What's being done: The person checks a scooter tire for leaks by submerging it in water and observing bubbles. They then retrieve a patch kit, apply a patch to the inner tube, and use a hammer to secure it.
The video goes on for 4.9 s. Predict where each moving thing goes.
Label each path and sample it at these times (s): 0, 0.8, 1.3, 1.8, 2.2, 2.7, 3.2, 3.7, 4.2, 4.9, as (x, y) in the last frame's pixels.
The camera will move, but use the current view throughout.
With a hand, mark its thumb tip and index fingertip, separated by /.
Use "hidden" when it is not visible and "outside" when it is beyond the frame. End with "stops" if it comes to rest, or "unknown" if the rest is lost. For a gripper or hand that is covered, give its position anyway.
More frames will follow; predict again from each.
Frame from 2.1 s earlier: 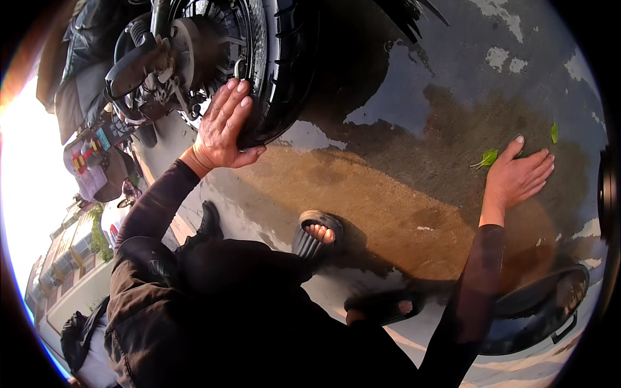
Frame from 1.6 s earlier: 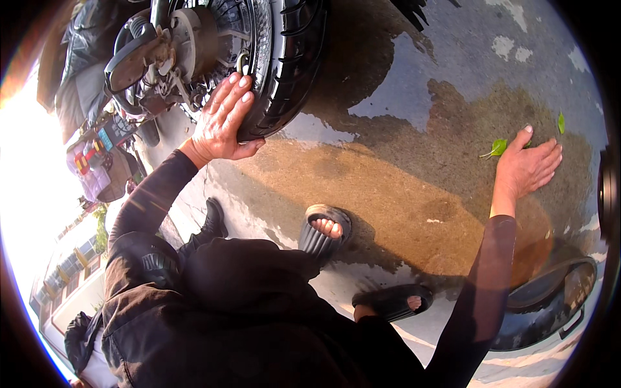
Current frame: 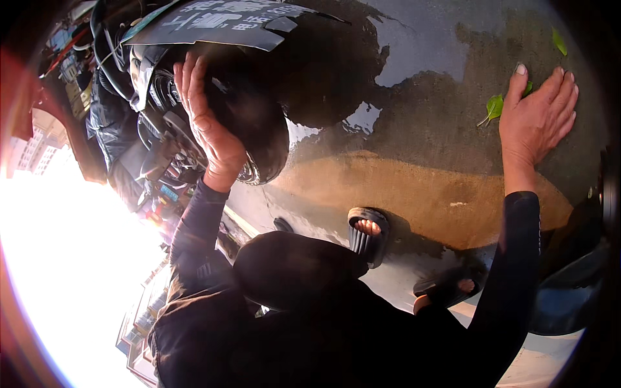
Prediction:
black water basin: (568, 291) (568, 291) (568, 291) (568, 291) (568, 291) (568, 291) (593, 260) (593, 260) (564, 328) (355, 318)
scooter rear wheel with black tire: (225, 116) (220, 120) (219, 130) (216, 124) (206, 114) (211, 130) (209, 137) (214, 129) (206, 143) (225, 99)
left hand: (205, 118)/(203, 58) (253, 125)/(194, 89) (273, 173)/(238, 147) (278, 172)/(242, 144) (286, 149)/(250, 120) (293, 143)/(254, 127) (282, 139)/(243, 119) (292, 130)/(240, 93) (296, 127)/(234, 110) (272, 148)/(266, 113)

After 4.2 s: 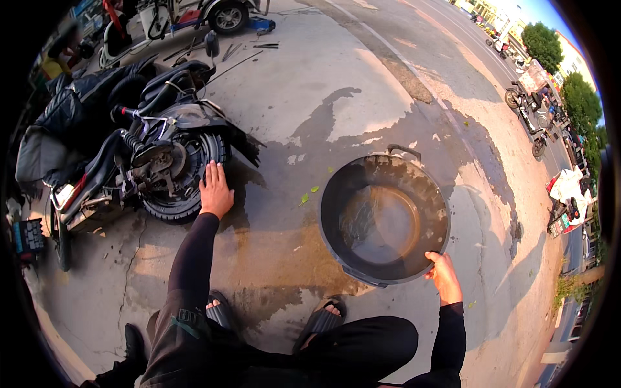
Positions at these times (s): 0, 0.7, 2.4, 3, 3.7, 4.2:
black water basin: (384, 219) (286, 216) (281, 196) (335, 209) (280, 172) (323, 187)
scooter rear wheel with black tire: (182, 173) (190, 169) (195, 186) (204, 190) (195, 194) (196, 188)
left hand: (235, 191)/(223, 165) (184, 220)/(193, 198) (182, 225)/(193, 202) (210, 212)/(212, 206) (177, 219)/(187, 201) (198, 224)/(212, 205)
right hand: (431, 254)/(431, 255) (362, 202)/(370, 202) (344, 182)/(357, 187) (404, 214)/(405, 219) (344, 161)/(353, 166) (393, 197)/(393, 203)

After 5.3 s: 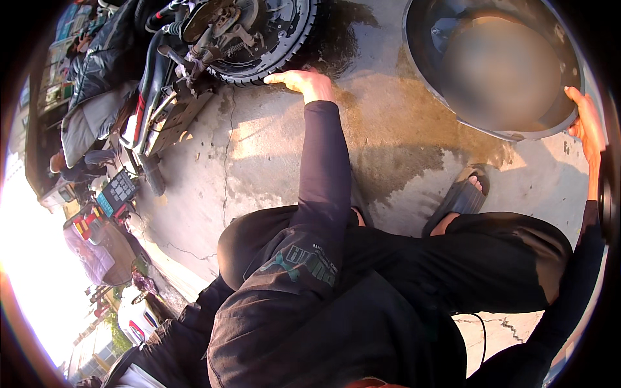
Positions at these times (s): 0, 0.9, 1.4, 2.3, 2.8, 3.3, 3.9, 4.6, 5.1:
left hand: (263, 76)/(280, 71) (253, 61)/(272, 56) (255, 61)/(274, 55) (241, 70)/(262, 49) (244, 70)/(261, 50) (247, 68)/(263, 51) (267, 61)/(287, 56) (251, 68)/(269, 53) (251, 68)/(270, 54)

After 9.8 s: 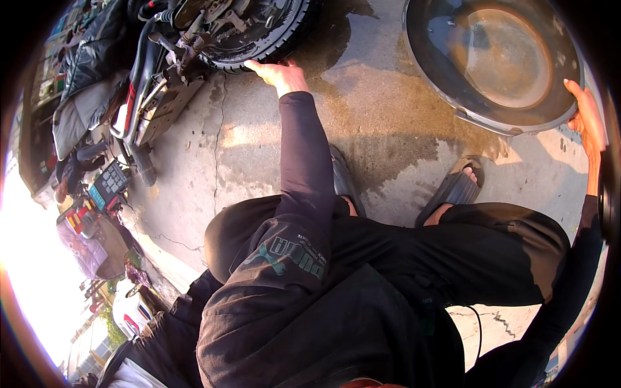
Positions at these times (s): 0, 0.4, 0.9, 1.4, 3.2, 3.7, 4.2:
black water basin: (493, 56) (501, 50) outside outside hidden hidden hidden
scooter rear wheel with black tire: (254, 19) (253, 22) (251, 15) (246, 30) (249, 17) (253, 8) (258, 2)
left hand: (243, 63)/(258, 51) (250, 61)/(266, 52) (289, 36)/(306, 36) (237, 65)/(255, 50) (225, 61)/(245, 50) (306, 31)/(324, 43) (288, 36)/(268, 20)

